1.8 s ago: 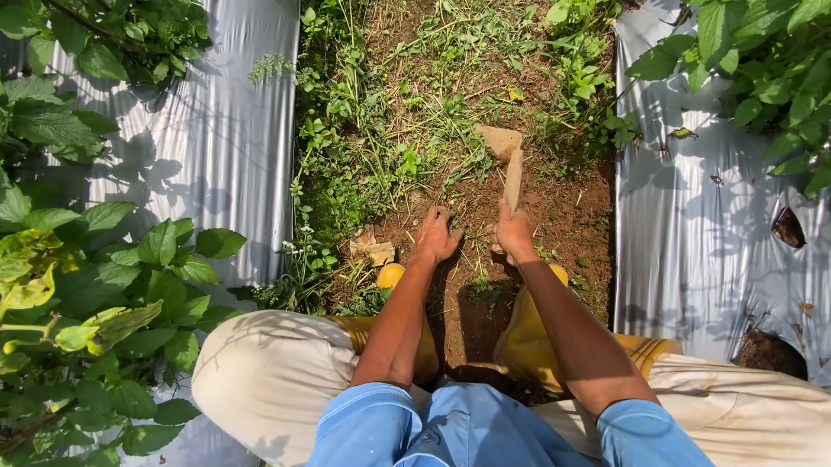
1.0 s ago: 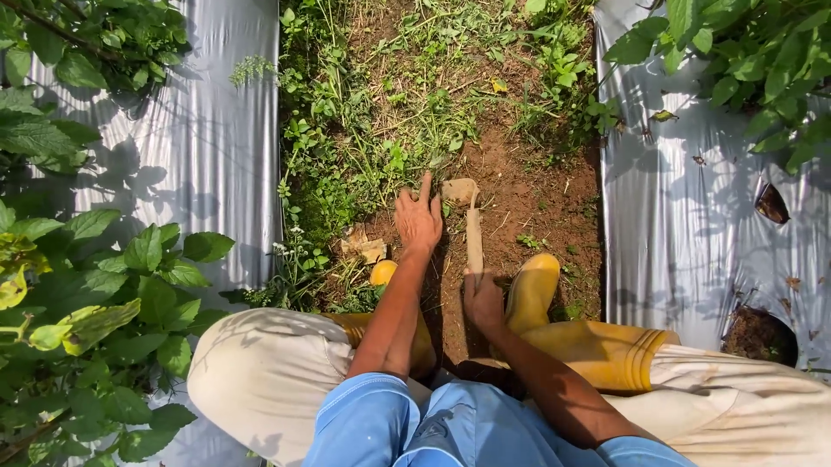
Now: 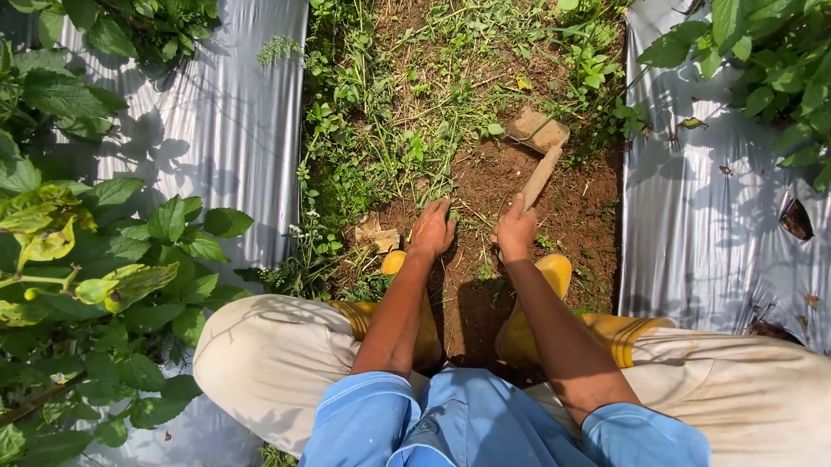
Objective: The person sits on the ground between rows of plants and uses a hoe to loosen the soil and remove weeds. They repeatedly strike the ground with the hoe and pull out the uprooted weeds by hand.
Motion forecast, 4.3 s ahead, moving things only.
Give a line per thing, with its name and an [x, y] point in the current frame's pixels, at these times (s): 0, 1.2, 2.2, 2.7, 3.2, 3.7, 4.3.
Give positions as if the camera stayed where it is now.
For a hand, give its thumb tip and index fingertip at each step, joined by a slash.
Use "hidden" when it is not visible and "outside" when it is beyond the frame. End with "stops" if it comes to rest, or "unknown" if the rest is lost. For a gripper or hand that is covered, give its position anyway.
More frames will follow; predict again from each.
small wooden-handled hoe: [547, 162] [521, 181] [522, 182] [515, 186] [501, 206] [533, 156] [507, 158]
left hand: [452, 221]/[450, 203] [460, 236]/[459, 228] [451, 234]/[449, 212] [448, 235]/[436, 202] [454, 234]/[450, 226] [448, 236]/[447, 224] [444, 235]/[442, 221]
right hand: [519, 196]/[506, 214] [508, 215]/[501, 234] [505, 219]/[495, 232] [502, 218]/[491, 235] [492, 247]/[488, 260] [507, 192]/[500, 206] [492, 188]/[486, 205]

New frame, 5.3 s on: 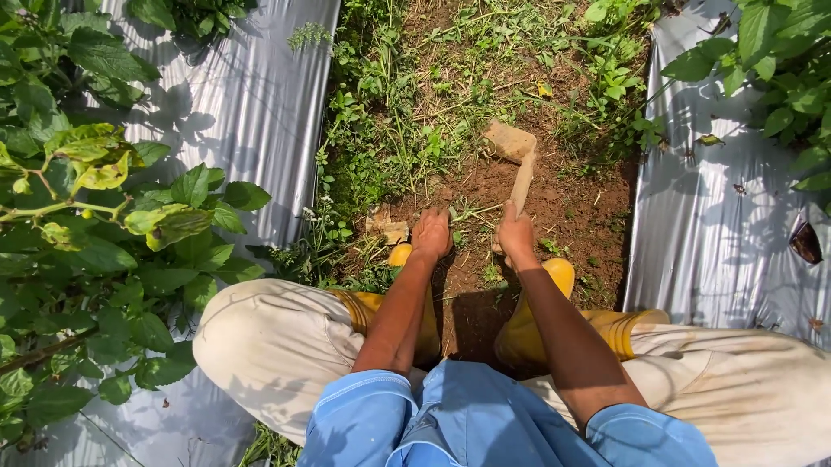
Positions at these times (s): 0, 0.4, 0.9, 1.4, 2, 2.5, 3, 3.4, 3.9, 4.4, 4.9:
small wooden-handled hoe: [525, 170] [478, 224] [533, 168] [515, 165] [508, 165] [478, 222] [498, 159] [507, 148] [474, 150] [467, 162] [463, 219]
left hand: [447, 236]/[445, 219] [444, 224]/[456, 197] [442, 235]/[447, 218] [438, 228]/[435, 211] [441, 229]/[439, 217] [436, 223]/[441, 202] [440, 228]/[435, 210] [439, 228]/[436, 211] [437, 227]/[436, 211] [434, 227]/[433, 214] [425, 220]/[424, 185]
right hand: [509, 203]/[500, 220] [469, 266]/[475, 276] [511, 200]/[501, 217] [504, 198]/[497, 214] [497, 200]/[491, 217] [467, 265]/[473, 275] [479, 200]/[480, 213] [482, 187]/[482, 203] [470, 190]/[471, 205] [465, 203]/[463, 219] [461, 259]/[466, 270]

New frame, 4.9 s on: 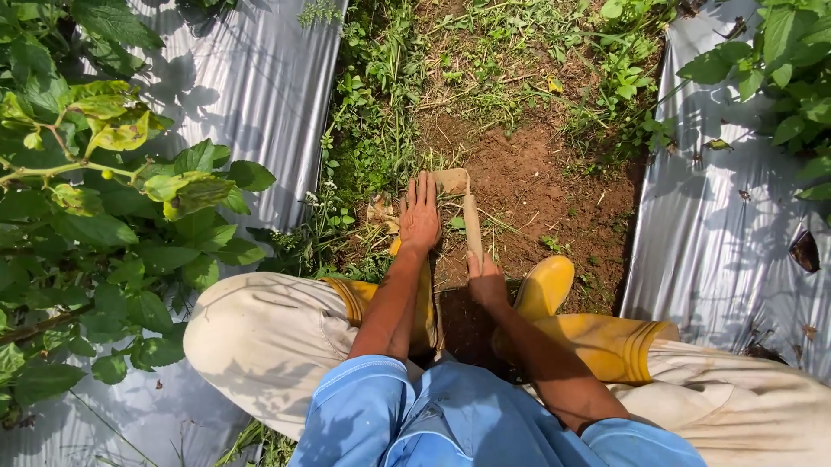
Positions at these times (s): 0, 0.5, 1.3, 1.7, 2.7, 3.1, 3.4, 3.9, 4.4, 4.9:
small wooden-handled hoe: [470, 213] [493, 156] [479, 200] [485, 196] [451, 154] [454, 160] [454, 171] [515, 188] [467, 182] [470, 211]
bunch of uprooted green weeds: hidden hidden hidden hidden [404, 135] [404, 135] [404, 141] [474, 161] [439, 185] [445, 210]
left hand: [430, 212]/[432, 176] [430, 224]/[436, 199] [439, 211]/[450, 185] [439, 222]/[450, 215] [413, 196]/[393, 183] [410, 207]/[403, 196] [406, 222]/[404, 204] [409, 223]/[414, 222] [399, 230]/[415, 209] [407, 216]/[420, 185]
right hand: [466, 253]/[470, 264] [483, 191]/[480, 210] [468, 244]/[469, 257] [473, 237]/[470, 251] [451, 192]/[454, 210] [453, 197]/[449, 213] [450, 212]/[450, 229] [491, 219]/[482, 231] [460, 222]/[456, 237] [466, 257]/[470, 271]

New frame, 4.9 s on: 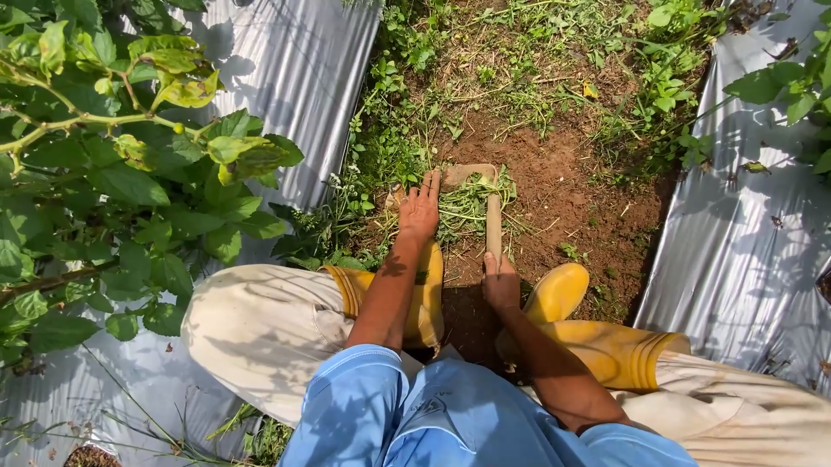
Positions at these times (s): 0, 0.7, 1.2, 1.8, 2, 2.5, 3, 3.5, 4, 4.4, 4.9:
small wooden-handled hoe: [493, 209] [504, 163] [484, 179] [503, 196] [507, 170] [467, 175] [483, 216] [496, 194] [456, 214] [462, 190] [454, 197]
left hand: [429, 207]/[446, 177] [439, 221]/[440, 212] [436, 208]/[438, 194] [436, 217]/[427, 188] [437, 224]/[433, 211] [440, 222]/[434, 208] [427, 209]/[415, 169] [400, 184]/[378, 154] [402, 180]/[402, 167] [406, 193]/[408, 184] [403, 199]/[407, 190]
right hand: [485, 255]/[486, 269] [484, 201]/[480, 215] [480, 224]/[478, 237] [498, 240]/[491, 253] [492, 211]/[485, 224] [468, 216]/[469, 233] [484, 262]/[492, 274] [488, 235]/[482, 249] [455, 258]/[461, 270] [455, 235]/[458, 252] [451, 238]/[451, 252]

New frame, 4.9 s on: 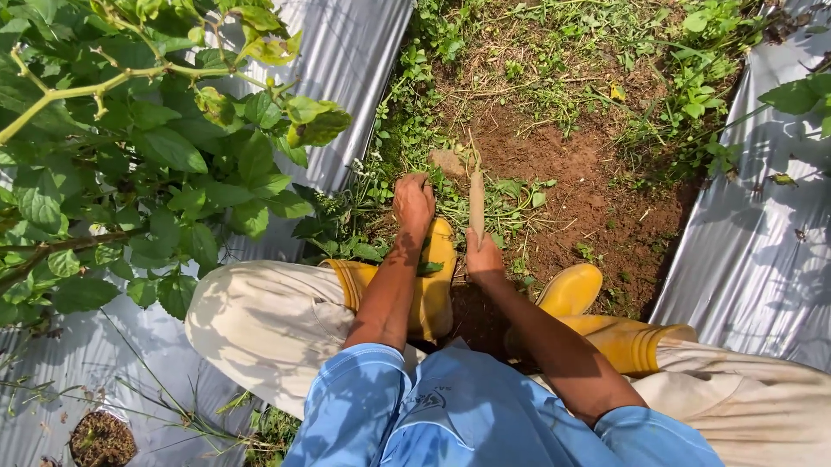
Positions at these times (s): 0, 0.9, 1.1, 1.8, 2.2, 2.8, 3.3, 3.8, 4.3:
small wooden-handled hoe: [476, 189] [515, 146] [486, 148] [481, 141] [461, 165] [491, 153] [471, 158] [461, 190] [453, 150]
left hand: [424, 188]/[428, 180] [424, 192]/[429, 178] [424, 194]/[427, 178] [419, 195]/[423, 174] [420, 196]/[420, 175] [418, 203]/[427, 192] [417, 204]/[425, 192] [423, 196]/[422, 162] [423, 204]/[425, 195]
right hand: [470, 229]/[469, 244] [491, 183]/[485, 201] [472, 187]/[477, 205] [473, 178]/[471, 197] [462, 209]/[463, 225] [472, 197]/[472, 214] [469, 197]/[466, 213] [462, 233]/[466, 244] [448, 193]/[454, 210]

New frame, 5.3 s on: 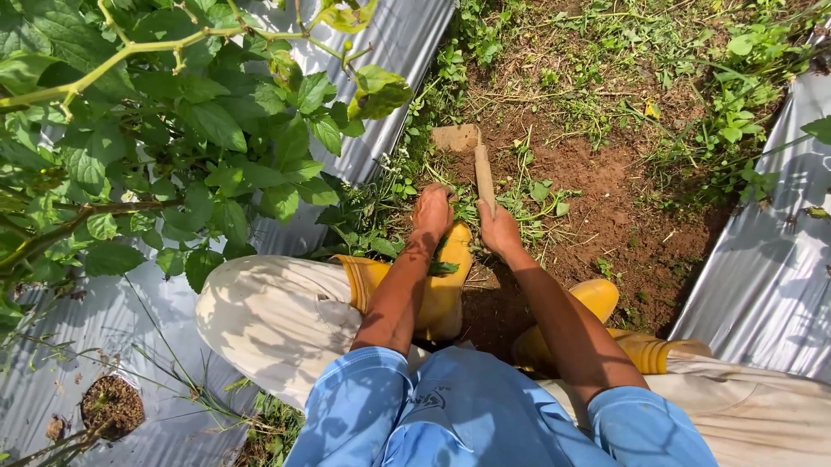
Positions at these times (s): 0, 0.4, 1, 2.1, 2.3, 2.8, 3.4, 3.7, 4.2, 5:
small wooden-handled hoe: [482, 162] [481, 175] [521, 169] [526, 209] [554, 184] [539, 204] [606, 191] [584, 227] [520, 230] [575, 210]
bunch of uprooted green weeds: [509, 209] [509, 209] [509, 209] [519, 215] [528, 211] [535, 215] [548, 219] [545, 224] [507, 206] [463, 187]
left hand: [449, 206]/[450, 196] [444, 207]/[444, 192] [460, 216]/[456, 206] [477, 202]/[473, 189] [525, 229]/[501, 200] [505, 256]/[509, 218] [514, 245]/[513, 203] [516, 241]/[508, 210] [489, 217]/[482, 188] [528, 228]/[535, 202]
right hand: [482, 201]/[481, 219] [481, 214]/[486, 234] [515, 216]/[512, 231] [537, 251]/[538, 263] [546, 231]/[545, 249] [542, 244]/[538, 265] [578, 232]/[563, 249] [556, 263]/[541, 277] [503, 261]/[489, 276] [551, 246]/[542, 259]

